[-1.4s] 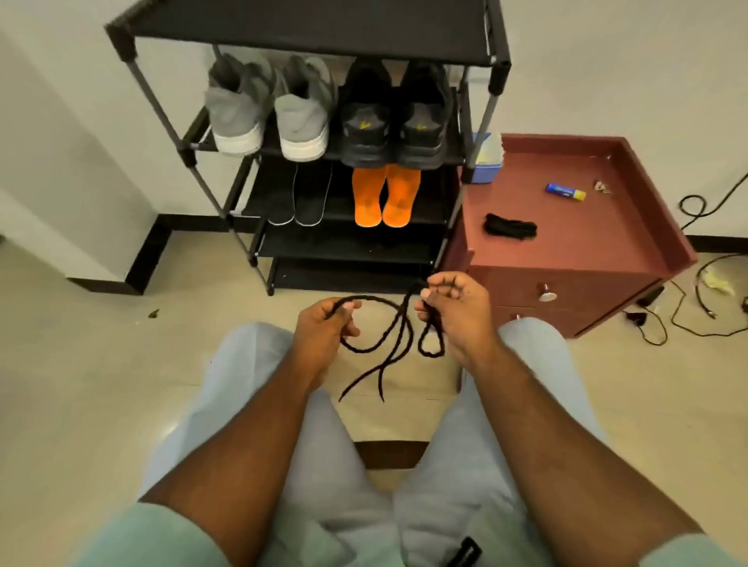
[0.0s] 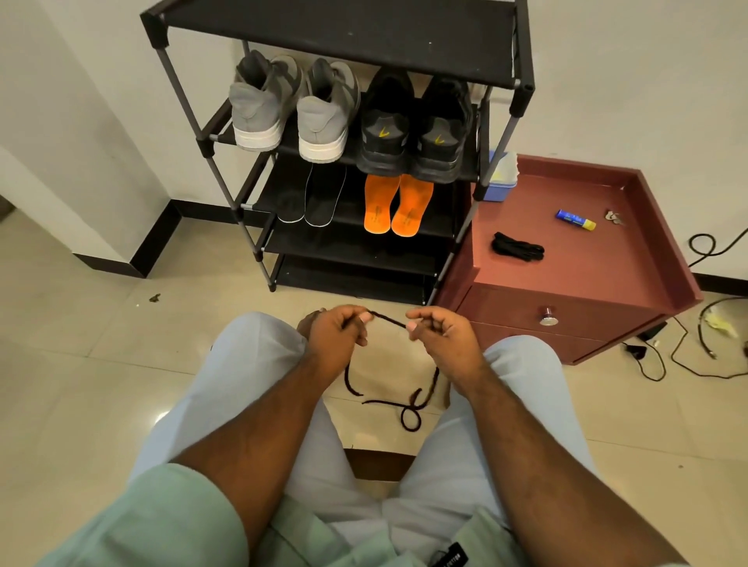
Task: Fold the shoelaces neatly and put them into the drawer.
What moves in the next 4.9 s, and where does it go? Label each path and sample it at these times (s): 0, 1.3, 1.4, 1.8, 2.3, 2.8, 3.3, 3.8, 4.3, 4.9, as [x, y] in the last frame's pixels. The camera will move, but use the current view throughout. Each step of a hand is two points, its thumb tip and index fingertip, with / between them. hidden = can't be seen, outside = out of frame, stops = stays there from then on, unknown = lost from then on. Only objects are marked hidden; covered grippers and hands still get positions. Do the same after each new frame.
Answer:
black shoelace: [392, 320] [400, 315] [407, 325] [398, 338] [396, 332] [395, 341] [414, 280] [400, 320] [415, 294] [403, 283]
left hand: [364, 312]/[371, 316] [386, 324]/[390, 326] [392, 332]/[397, 324] [397, 335]/[403, 322] [394, 333]/[399, 323] [404, 332]/[409, 322] [382, 323]/[388, 330] [406, 325]/[411, 327] [428, 305]/[433, 278] [377, 223]/[375, 199]
right hand: [408, 325]/[405, 317] [415, 322]/[416, 319] [413, 322]/[413, 319] [403, 326]/[403, 323] [398, 333]/[398, 319] [392, 310]/[389, 300] [506, 195]/[509, 188] [394, 331]/[390, 305] [396, 334]/[397, 313] [406, 314]/[410, 338]

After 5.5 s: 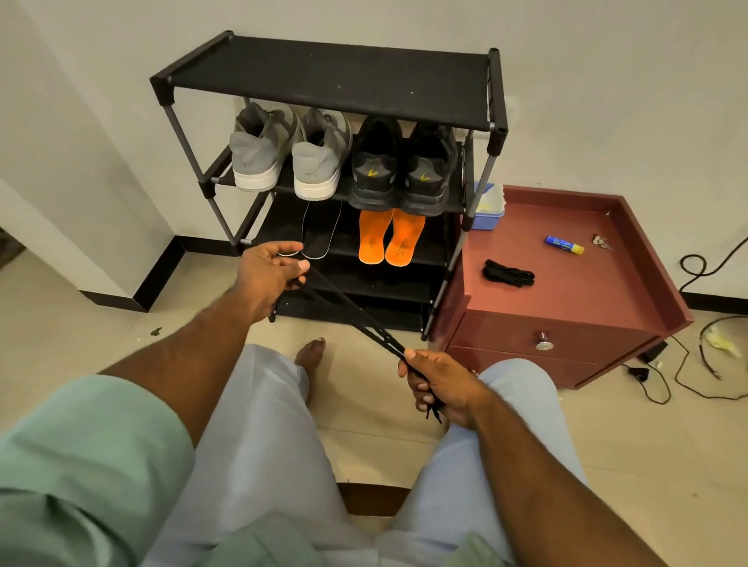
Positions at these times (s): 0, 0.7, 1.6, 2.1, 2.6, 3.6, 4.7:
black shoelace: [362, 321] [408, 398] [412, 384] [427, 384] [400, 380] [544, 259] [552, 271]
left hand: [305, 268]/[302, 250] [396, 341]/[412, 347] [401, 366]/[417, 359] [403, 393]/[407, 385] [394, 374]/[397, 377] [501, 275]/[503, 257] [494, 313]/[510, 305]
right hand: [406, 349]/[402, 375] [399, 347]/[401, 371] [402, 335]/[394, 360] [446, 317]/[455, 341] [377, 402]/[388, 399] [530, 256]/[550, 263] [543, 346]/[541, 342]

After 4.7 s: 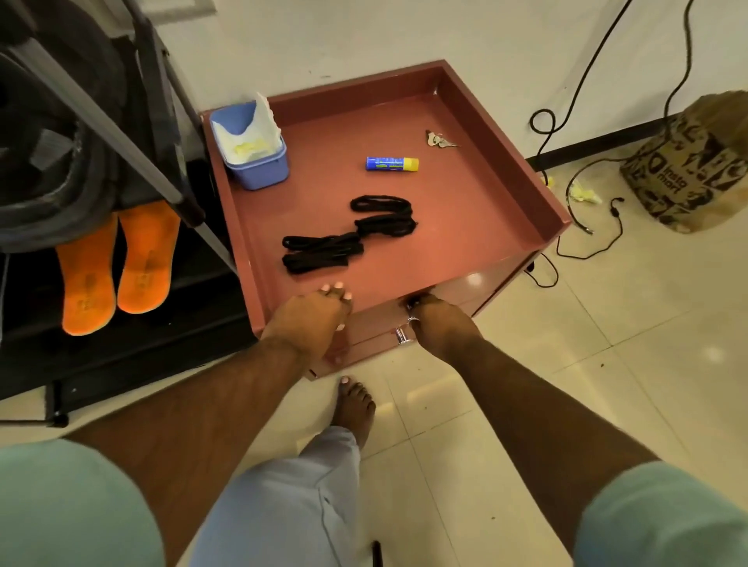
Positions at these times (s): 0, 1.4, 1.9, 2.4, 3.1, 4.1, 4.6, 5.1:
black shoelace: [383, 216] [383, 216] [383, 216] [383, 216] [369, 215] [438, 386] [436, 415] [451, 417]
black shoelace: [321, 251] [321, 251] [321, 251] [321, 251] [340, 246] [405, 398] [406, 429] [383, 441]
red-brown drawer: [409, 306] [434, 352] [437, 363] [446, 383] [443, 394] stops
left hand: [325, 321]/[347, 292] [343, 354]/[341, 287] unknown
right hand: [413, 324]/[409, 314] [452, 407]/[457, 406] [450, 413]/[469, 428] [454, 472]/[471, 458] [383, 236]/[370, 180] [449, 391]/[445, 401] [439, 411]/[424, 392] [437, 252]/[422, 244]

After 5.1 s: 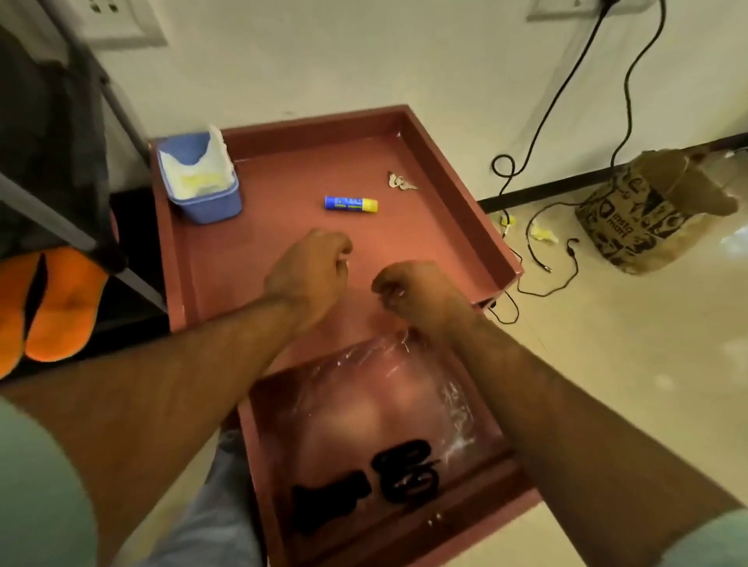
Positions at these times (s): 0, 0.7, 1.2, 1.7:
blue and yellow glue stick: [351, 203] [357, 236] [362, 396] [347, 401]
small silver keys: [400, 182] [390, 218] [420, 393] [412, 392]
left hand: [340, 264]/[348, 248] [328, 245]/[337, 233] [335, 410]/[347, 401] [332, 424]/[336, 407]
right hand: [390, 301]/[375, 291] [400, 216]/[390, 215] [429, 395]/[420, 399] [439, 442]/[423, 441]

